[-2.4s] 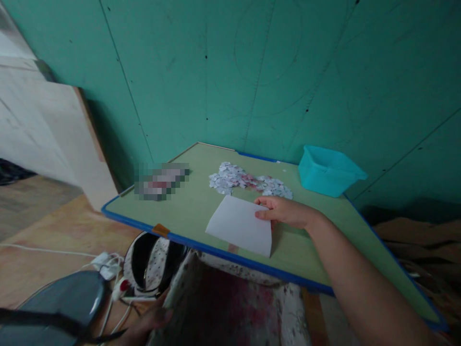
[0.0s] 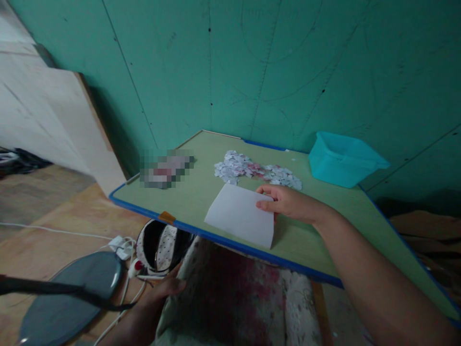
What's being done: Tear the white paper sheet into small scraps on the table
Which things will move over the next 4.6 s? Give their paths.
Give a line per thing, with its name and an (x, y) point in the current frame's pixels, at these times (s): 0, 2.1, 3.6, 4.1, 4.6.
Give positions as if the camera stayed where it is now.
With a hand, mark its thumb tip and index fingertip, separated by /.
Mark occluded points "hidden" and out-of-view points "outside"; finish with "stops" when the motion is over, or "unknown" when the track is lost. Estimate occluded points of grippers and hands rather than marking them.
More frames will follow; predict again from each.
white paper sheet: (241, 214) (279, 178) (254, 206) (248, 204) (250, 208)
left hand: (187, 286)/(179, 273) (188, 292)/(188, 286) unknown
right hand: (258, 206)/(255, 204) (292, 166)/(290, 169) (267, 198)/(268, 197) (261, 194)/(261, 195) (262, 200)/(262, 200)

